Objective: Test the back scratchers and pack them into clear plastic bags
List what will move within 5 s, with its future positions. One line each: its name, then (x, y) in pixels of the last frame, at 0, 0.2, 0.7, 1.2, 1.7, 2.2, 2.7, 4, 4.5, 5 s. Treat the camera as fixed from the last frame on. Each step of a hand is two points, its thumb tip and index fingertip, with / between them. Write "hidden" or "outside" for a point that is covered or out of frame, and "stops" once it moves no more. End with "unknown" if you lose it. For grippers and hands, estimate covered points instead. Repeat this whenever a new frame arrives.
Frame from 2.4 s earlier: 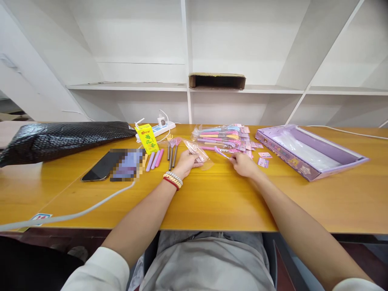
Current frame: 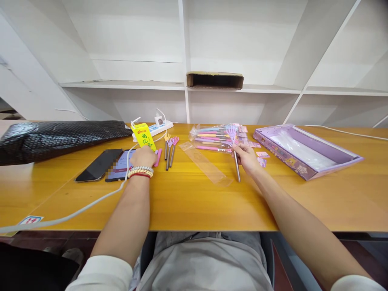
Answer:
purple claw back scratcher with telescopic metal shaft: (235, 155) (235, 154) (235, 147) (237, 150) (237, 150) (238, 153) (236, 155) (227, 158) (228, 156) (224, 162)
purple handle grip: hidden hidden (202, 153) (204, 156) (202, 155) (203, 159) (204, 163) (195, 159) (199, 159) (196, 163)
left hand: (159, 156)/(151, 155) (159, 153)/(151, 154) (203, 156)/(206, 150) (205, 158)/(207, 156) (203, 157)/(205, 155) (205, 160)/(204, 161) (208, 163)/(207, 164) (201, 161)/(195, 164) (205, 162)/(193, 167) (201, 167)/(188, 167)
right hand: (233, 145)/(234, 153) (233, 144)/(235, 152) (239, 144)/(241, 144) (244, 139)/(242, 147) (244, 143)/(244, 147) (243, 148)/(242, 149) (240, 151)/(237, 151) (231, 154)/(235, 157) (237, 149)/(236, 148) (227, 162)/(226, 164)

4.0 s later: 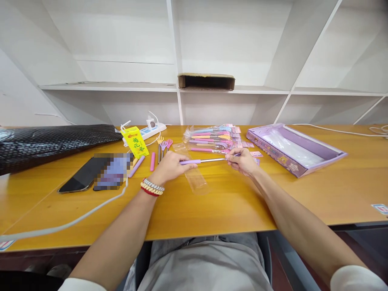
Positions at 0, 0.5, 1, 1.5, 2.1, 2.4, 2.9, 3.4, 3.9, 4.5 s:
purple claw back scratcher with telescopic metal shaft: (222, 159) (223, 157) (219, 164) (217, 164) (232, 153) (246, 150) (238, 156) (238, 158) (234, 154) (238, 156)
purple handle grip: (190, 162) (193, 162) (191, 166) (189, 164) (206, 167) (235, 177) (232, 178) stops
left hand: (196, 164)/(190, 167) (200, 164)/(188, 170) (196, 169)/(183, 170) (183, 165)/(180, 166) (209, 170)/(206, 173) (243, 180)/(235, 186) (243, 185)/(233, 188) stops
right hand: (226, 156)/(230, 158) (231, 150)/(230, 149) (222, 164)/(221, 166) (217, 164)/(216, 165) (248, 146)/(240, 142) (250, 131)/(251, 142) (229, 133)/(240, 147) (222, 148)/(241, 151) (232, 144)/(236, 148) (232, 137)/(241, 147)

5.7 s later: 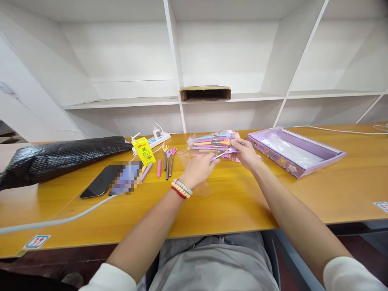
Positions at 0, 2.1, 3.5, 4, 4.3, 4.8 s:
purple claw back scratcher with telescopic metal shaft: (227, 151) (234, 150) (217, 156) (213, 165) (214, 156) (233, 145)
purple handle grip: (211, 160) (169, 160) (172, 164) (187, 171) (179, 161) (160, 152)
left hand: (218, 162)/(215, 163) (174, 160)/(174, 155) (184, 163)/(180, 165) (211, 169)/(207, 166) (195, 161)/(195, 160) (170, 154)/(174, 151)

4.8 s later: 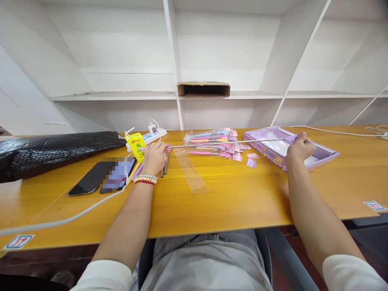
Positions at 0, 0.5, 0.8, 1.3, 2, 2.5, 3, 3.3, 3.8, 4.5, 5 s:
purple claw back scratcher with telescopic metal shaft: (230, 143) (233, 143) (234, 147) (234, 148) (212, 153) (210, 162) (223, 145) (234, 146) (228, 144) (214, 152) (203, 164)
purple handle grip: (155, 149) (157, 148) (158, 152) (157, 153) (166, 160) (181, 166) (157, 156) (157, 155) (155, 152) (164, 162) (175, 167)
left hand: (166, 150)/(170, 148) (168, 150)/(171, 147) (168, 152)/(168, 152) (169, 151)/(166, 154) (184, 158)/(186, 156) (207, 165)/(204, 163) (176, 154)/(176, 152) (169, 155)/(164, 157) (161, 154)/(163, 148) (187, 159)/(189, 157) (198, 165)/(202, 157)

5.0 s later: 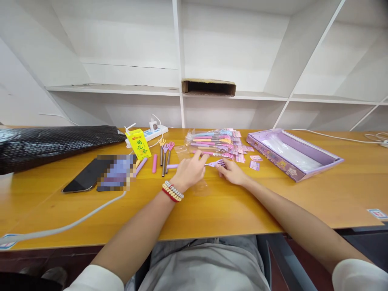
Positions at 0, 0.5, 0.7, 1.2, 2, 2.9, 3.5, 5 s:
purple claw back scratcher with telescopic metal shaft: (206, 165) (207, 151) (213, 153) (227, 154) (211, 161) (215, 158) (221, 155) (211, 160)
purple handle grip: (177, 167) (190, 156) (198, 164) (230, 175) (229, 181) (229, 180) (229, 176) (228, 166)
clear plastic bag: (193, 172) (193, 172) (193, 172) (193, 172) (195, 164) (201, 167) (198, 159) (192, 153)
left hand: (202, 166)/(206, 157) (193, 157)/(194, 154) (202, 165)/(202, 163) (208, 179)/(204, 166) (213, 182)/(208, 172) (209, 167)/(204, 162) (211, 167)/(211, 167) (185, 146)/(195, 152)
right hand: (216, 166)/(220, 170) (216, 155)/(218, 167) (210, 163)/(209, 166) (225, 150)/(223, 159) (210, 175)/(219, 176) (213, 173)/(220, 171) (215, 166)/(223, 167) (217, 164)/(223, 170)

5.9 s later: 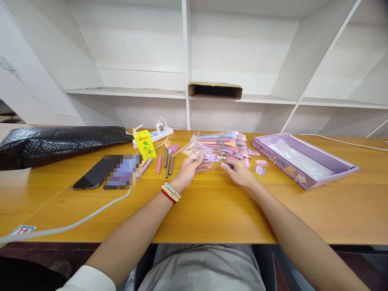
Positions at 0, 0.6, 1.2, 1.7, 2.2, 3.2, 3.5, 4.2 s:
purple claw back scratcher with telescopic metal shaft: (216, 158) (211, 160) (205, 160) (198, 156) (190, 155) (194, 156) (195, 156) (191, 152)
purple handle grip: (231, 166) (226, 172) (219, 169) (217, 164) (210, 163) (214, 169) (213, 171) (206, 166)
clear plastic bag: (199, 154) (199, 153) (193, 155) (190, 153) (187, 153) (195, 157) stops
left hand: (205, 157)/(208, 157) (217, 171)/(219, 170) (197, 153)/(197, 152) (195, 151)/(193, 151) (202, 158)/(201, 157) (201, 156)/(201, 160) (204, 159)/(203, 161) (209, 162)/(210, 166)
right hand: (222, 165)/(229, 172) (217, 170)/(218, 170) (218, 171)/(221, 172) (222, 166)/(224, 168) (218, 169)/(219, 163) (225, 181)/(220, 168) (223, 184)/(218, 170) (216, 180)/(216, 174)

